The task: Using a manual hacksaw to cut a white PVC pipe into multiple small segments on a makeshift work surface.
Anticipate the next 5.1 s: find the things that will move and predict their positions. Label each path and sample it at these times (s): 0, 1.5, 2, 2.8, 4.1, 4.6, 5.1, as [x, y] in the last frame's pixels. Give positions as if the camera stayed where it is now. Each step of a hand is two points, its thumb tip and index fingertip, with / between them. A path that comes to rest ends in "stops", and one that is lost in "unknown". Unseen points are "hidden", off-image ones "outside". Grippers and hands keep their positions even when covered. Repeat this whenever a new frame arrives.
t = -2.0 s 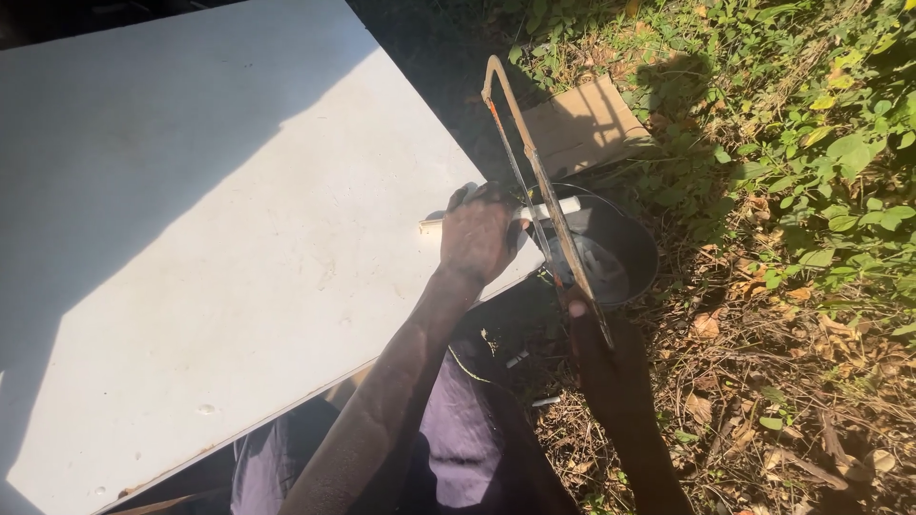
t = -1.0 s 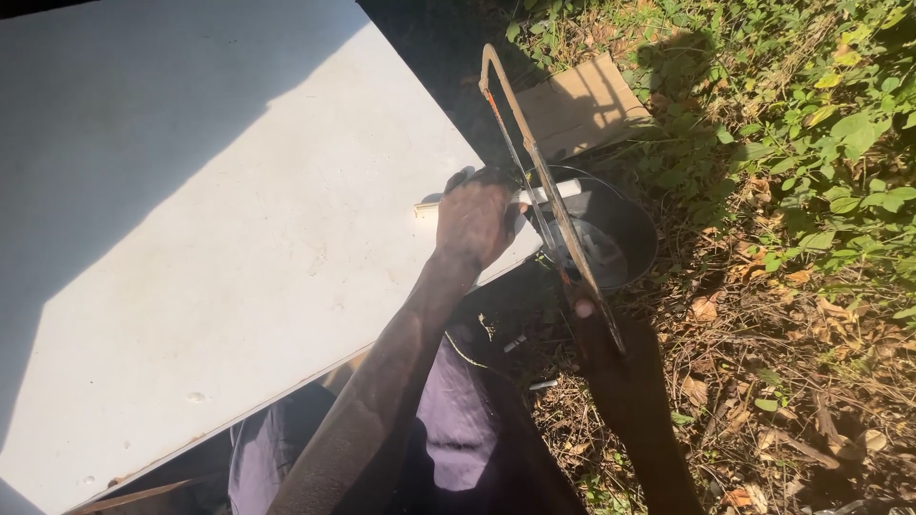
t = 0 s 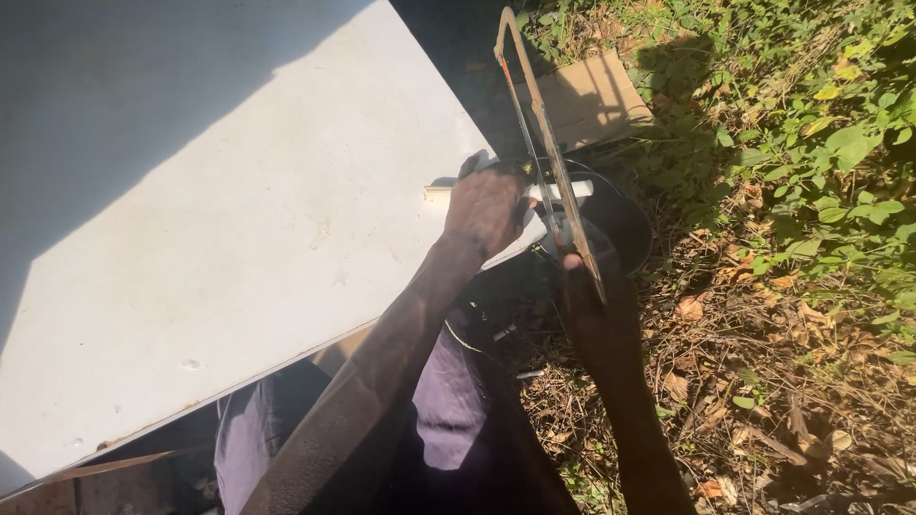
metal hacksaw with orange blade: [555, 166] [564, 190] [573, 190] [575, 190] [582, 221] [587, 234] [607, 262]
white PVC pipe: [507, 192] [512, 200] [515, 189] [523, 188] stops
left hand: [530, 210]/[520, 211] [527, 217]/[520, 207] [529, 203]/[519, 191] [539, 200]/[521, 207] [540, 199]/[518, 220] [540, 197]/[516, 218] [528, 197]/[515, 212]
right hand: [568, 263]/[563, 318] [602, 297]/[592, 341] [592, 288]/[587, 346] [588, 317]/[589, 358] [593, 327]/[597, 380] [598, 340]/[611, 406] [633, 365]/[645, 444]

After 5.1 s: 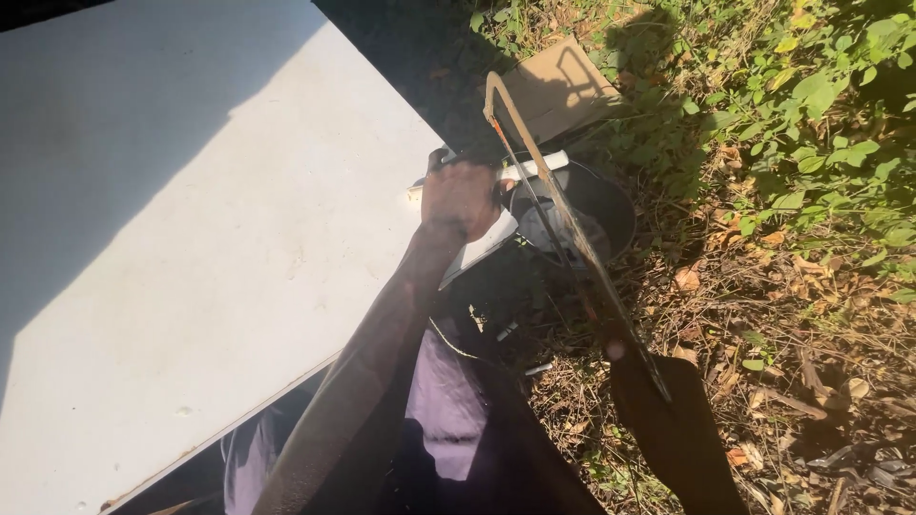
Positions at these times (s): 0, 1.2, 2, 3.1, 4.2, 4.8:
metal hacksaw with orange blade: [571, 240] [549, 214] [548, 213] [554, 225] [543, 202] [550, 215]
left hand: [492, 188]/[482, 204] [496, 191]/[487, 202] [511, 186]/[479, 215] [499, 184]/[480, 208] [506, 172]/[477, 203] [514, 166]/[472, 204]
right hand: [609, 338]/[632, 413] [599, 347]/[618, 370] [576, 321]/[589, 353] [581, 340]/[588, 394] [565, 305]/[579, 361] [580, 327]/[586, 383]

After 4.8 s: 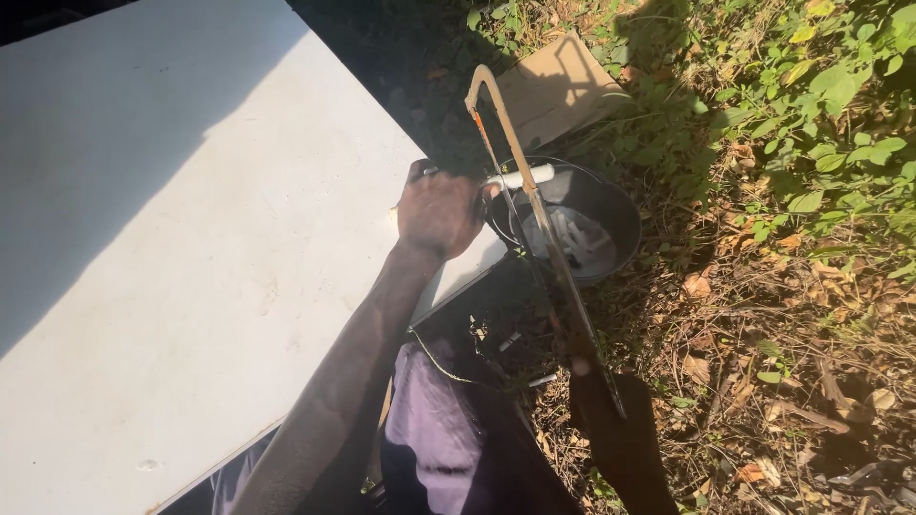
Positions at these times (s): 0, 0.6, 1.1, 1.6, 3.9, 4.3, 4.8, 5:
metal hacksaw with orange blade: [544, 240] [554, 261] [621, 201] [495, 193] [401, 216] stops
white PVC pipe: [469, 193] [476, 199] [457, 217] [412, 205] [392, 220] [390, 219] [374, 225] [369, 229]
short white PVC pipe segment: hidden hidden [486, 294] hidden [504, 313] [566, 230] hidden hidden
left hand: [506, 186]/[463, 227] [507, 187]/[465, 231] [512, 209]/[469, 236] [432, 198]/[442, 178] [424, 220]/[413, 213] [418, 221]/[414, 205] stops
right hand: [580, 362]/[588, 423] [581, 394]/[588, 427] [636, 304]/[613, 361] [521, 295]/[531, 274] [515, 303]/[509, 292] [581, 221]/[577, 226] [625, 286]/[615, 287] [630, 329]/[630, 322]

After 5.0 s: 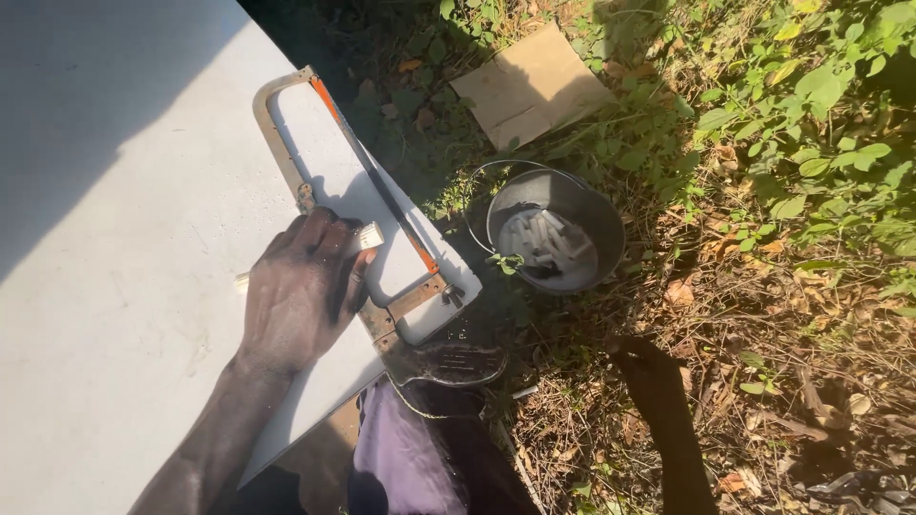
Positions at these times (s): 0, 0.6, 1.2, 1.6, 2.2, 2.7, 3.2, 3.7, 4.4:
metal hacksaw with orange blade: [361, 236] [363, 232] [382, 226] [554, 210] [472, 244] [469, 234] [463, 238] [466, 241] [463, 246]
white PVC pipe: [312, 259] [303, 259] [228, 248] [430, 236] [418, 234] [422, 224] [412, 225] [408, 229] [417, 225]
left hand: [369, 252]/[362, 232] [350, 253]/[338, 218] [249, 254]/[240, 222] [445, 234]/[442, 222] [417, 240]/[420, 248] [411, 236]/[414, 221] [406, 246]/[397, 217] [380, 258]/[380, 235] [406, 233]/[405, 220]
right hand: [610, 348]/[609, 339] [403, 396]/[414, 364] [427, 345]/[438, 317] [587, 351]/[585, 411] [522, 401]/[513, 429] [511, 394]/[524, 453] [505, 388]/[522, 447] [507, 396]/[527, 459] [510, 403]/[497, 416]

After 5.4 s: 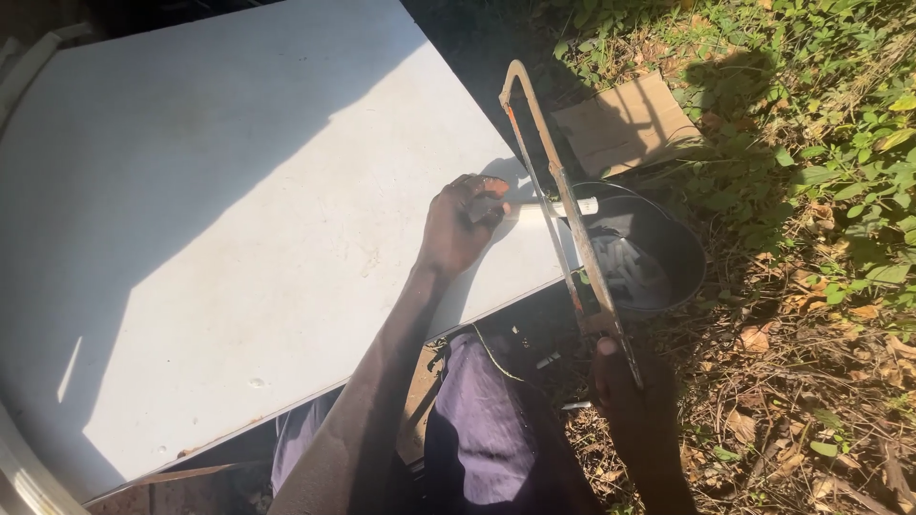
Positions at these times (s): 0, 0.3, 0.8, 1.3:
left hand: [500, 204]/[505, 190] [530, 220]/[534, 205] stops

